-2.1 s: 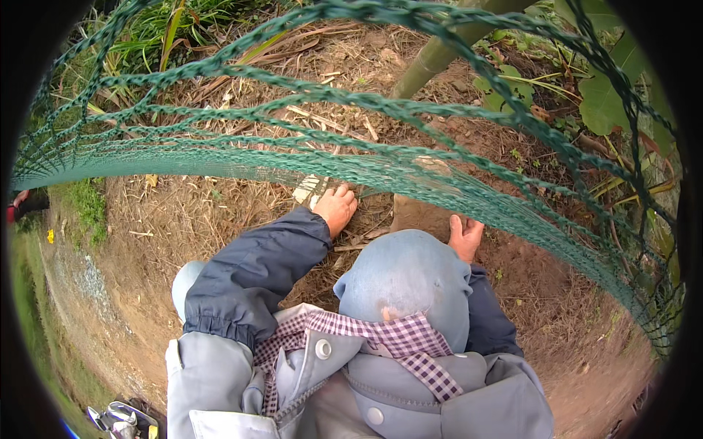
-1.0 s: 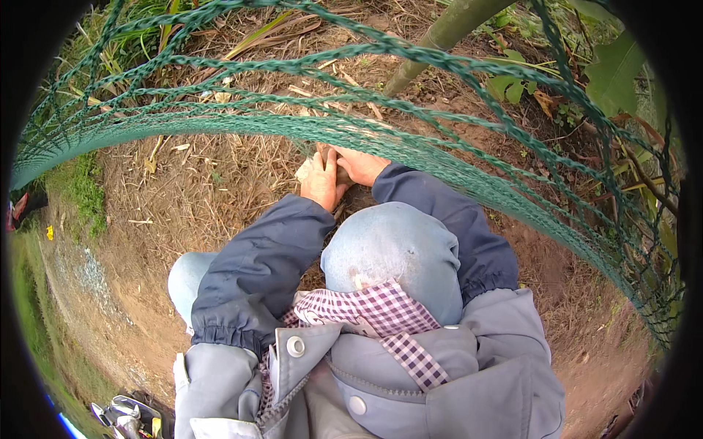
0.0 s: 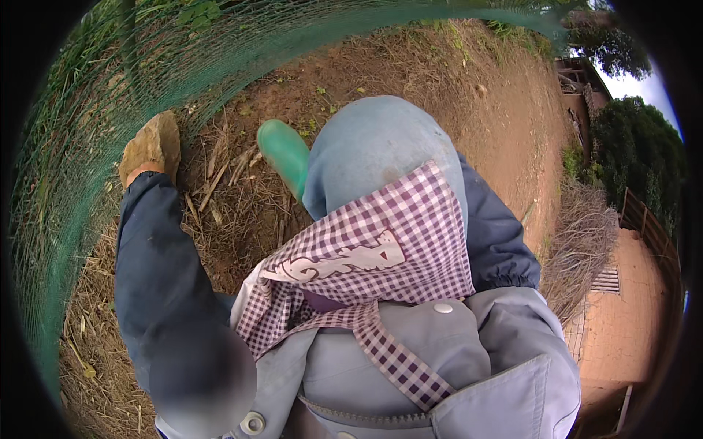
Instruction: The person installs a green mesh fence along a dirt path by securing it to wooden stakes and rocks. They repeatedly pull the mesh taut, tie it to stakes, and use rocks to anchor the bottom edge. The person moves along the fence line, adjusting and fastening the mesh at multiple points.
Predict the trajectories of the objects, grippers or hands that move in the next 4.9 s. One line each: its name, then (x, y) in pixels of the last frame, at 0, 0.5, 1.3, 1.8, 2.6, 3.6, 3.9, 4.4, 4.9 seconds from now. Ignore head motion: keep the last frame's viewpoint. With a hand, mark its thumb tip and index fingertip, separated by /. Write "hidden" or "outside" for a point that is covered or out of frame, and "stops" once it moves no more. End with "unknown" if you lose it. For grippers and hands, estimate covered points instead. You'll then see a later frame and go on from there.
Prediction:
large tan rock: (154, 144) (144, 157) hidden hidden hidden hidden hidden hidden hidden
green mesh fence netting: (209, 66) (209, 66) outside outside outside outside outside outside outside
left hand: (152, 173)/(150, 176) (147, 180)/(144, 184) outside outside outside outside outside outside outside
right hand: (389, 114)/(385, 110) (378, 7)/outside outside outside/(399, 3) (428, 13)/(425, 12) outside outside outside outside

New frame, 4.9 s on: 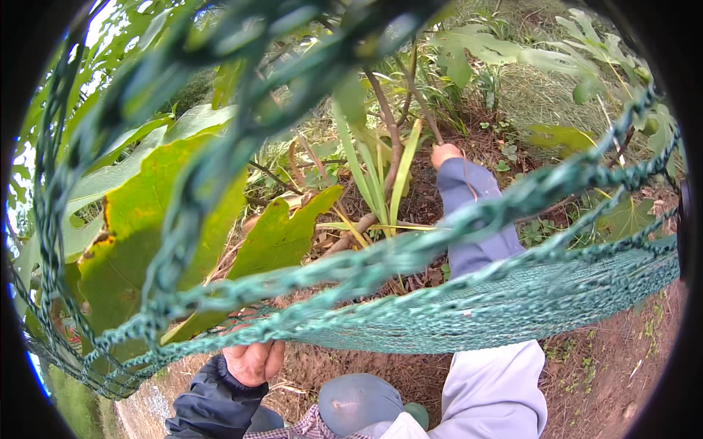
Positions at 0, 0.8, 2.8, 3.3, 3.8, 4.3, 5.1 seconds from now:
green mesh fence netting: (395, 313) (392, 351) (423, 333) (474, 374) (509, 329) (461, 301) (363, 309)
thin leafy fig branch: (427, 115) (576, 223) stops
left hand: (271, 341)/(269, 339) (289, 325)/(280, 325) (292, 320)/(284, 322) (303, 311)/(296, 307) (296, 398)/(297, 400) (382, 399)/(391, 389) (380, 340)/(383, 339)
right hand: (432, 142)/(440, 150) (513, 185)/(518, 191) (526, 284)/(511, 258) (535, 380)/(527, 380) (522, 345)/(526, 340) (527, 331)/(533, 329) (555, 320)/(559, 325)

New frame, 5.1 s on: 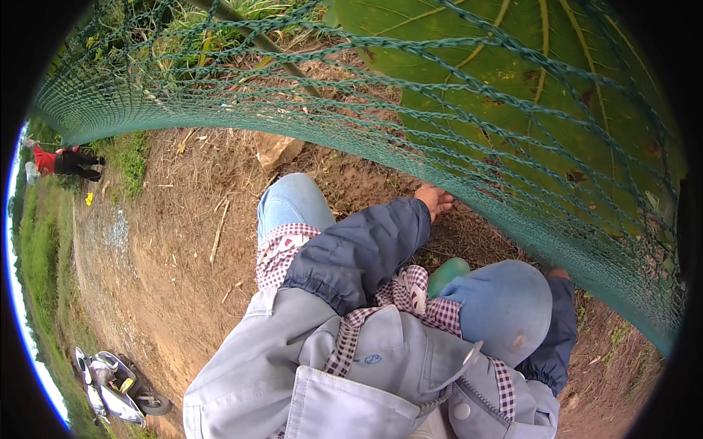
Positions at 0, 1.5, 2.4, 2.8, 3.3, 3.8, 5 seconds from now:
green mesh fence netting: (423, 154) (424, 168) (437, 183) (448, 186) (458, 194) (481, 185) (495, 150)
left hand: (438, 187)/(434, 190) (396, 187)/(403, 178) (392, 192)/(399, 186) (434, 223)/(436, 194) (436, 224)/(437, 197) (436, 227)/(440, 194) (400, 186)/(407, 164)
right hand: (567, 263)/(565, 271) (467, 230)/(483, 207) (465, 230)/(482, 211) (465, 230)/(481, 210) (460, 238)/(483, 220) (463, 274)/(475, 261) (571, 390)/(575, 408)

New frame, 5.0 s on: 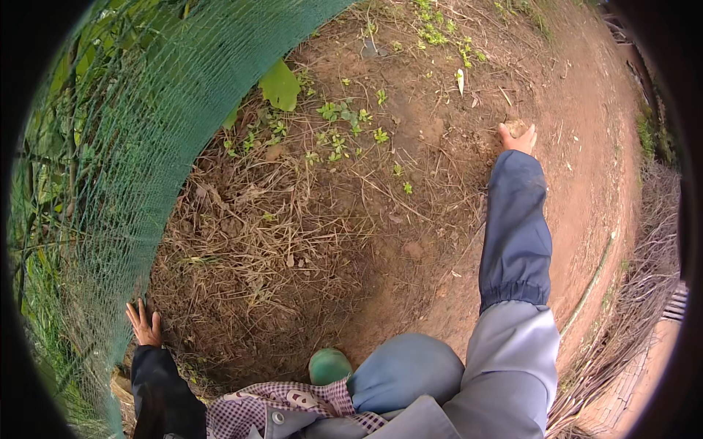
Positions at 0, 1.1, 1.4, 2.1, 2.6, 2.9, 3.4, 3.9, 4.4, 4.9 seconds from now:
small brown stone: (515, 130) (444, 118) (351, 151) (115, 304) (125, 300) (127, 294) (129, 274) (126, 272) (151, 302) (153, 291)
green mesh fence netting: (143, 187) (134, 236) (132, 261) (111, 287) (95, 331) (95, 331) (95, 331) (100, 324) (106, 336) (118, 297)
left hand: (155, 312)/(138, 298) (165, 306)/(144, 292) (169, 301)/(147, 287) (171, 301)/(150, 287) (123, 362)/(112, 348) (144, 366)/(137, 357) (143, 329)/(141, 322) (135, 297)/(134, 294) (149, 325)/(146, 323) (141, 300)/(141, 292)
right hand: (499, 126)/(533, 124) (453, 126)/(469, 103) (373, 151)/(384, 122) (147, 281)/(124, 265) (160, 276)/(129, 273) (157, 274)/(128, 267) (162, 262)/(126, 253) (148, 267)/(121, 248) (142, 296)/(161, 284) (140, 284)/(145, 267)

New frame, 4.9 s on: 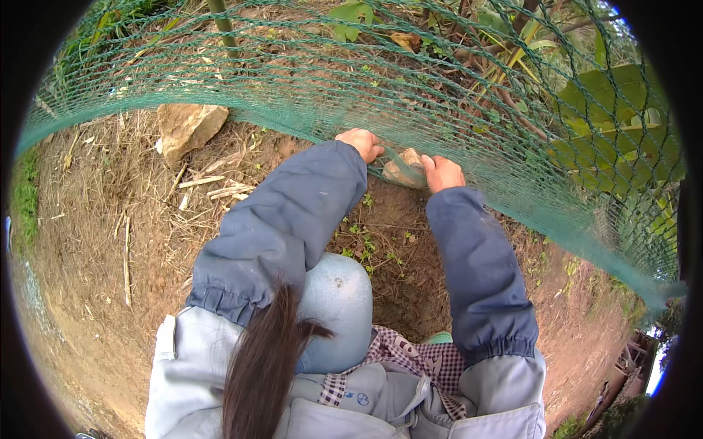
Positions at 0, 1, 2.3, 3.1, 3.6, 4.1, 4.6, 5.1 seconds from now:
large tan rock: (190, 128) (190, 128) (198, 114) (203, 114) (200, 120) (203, 119) (213, 104) (206, 100)
small brown stone: (404, 169) (401, 170) (412, 150) (410, 146) (404, 139) stops
green mesh fence netting: (384, 121) (385, 124) (334, 89) (334, 89) (334, 89) (286, 81) (292, 90) (277, 66)
left hand: (382, 150)/(376, 144) (386, 148)/(372, 146) (195, 126)/(165, 113) (200, 126)/(171, 109) (182, 143)/(169, 134) (195, 125)/(193, 134) (207, 92)/(224, 123) (174, 103)/(187, 111)
right hand: (420, 159)/(431, 160) (417, 159)/(419, 153) (424, 172)/(430, 142) (424, 162)/(431, 154) (259, 156)/(261, 151) (257, 126)/(256, 110) (250, 154)/(252, 149) (248, 88)/(253, 87)

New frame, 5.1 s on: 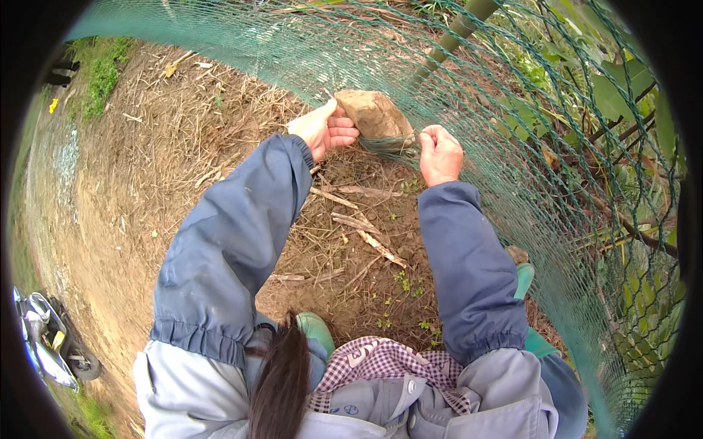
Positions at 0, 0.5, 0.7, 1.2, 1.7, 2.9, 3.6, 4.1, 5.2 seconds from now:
large tan rock: (373, 119) (361, 122) (352, 127) (354, 127) (436, 179) (432, 148) (389, 152) (384, 148) (384, 148)
green mesh fence netting: (445, 121) (442, 121) (443, 139) (453, 134) (457, 134) (476, 123) (450, 130) (449, 100) (449, 100)
left hand: (335, 98)/(343, 113) (319, 110)/(325, 110) (316, 120)/(325, 123) (318, 146)/(313, 145) (333, 124)/(324, 124) (339, 86)/(342, 80) (334, 144)/(324, 138) (415, 152)/(394, 171) unknown
right hand: (420, 135)/(424, 137) (412, 146)/(416, 142) (368, 156)/(372, 132) (366, 149)/(364, 127) (470, 205)/(476, 196) (457, 146)/(467, 146) (436, 150)/(430, 154) (413, 168)/(413, 176) outside/(595, 427)

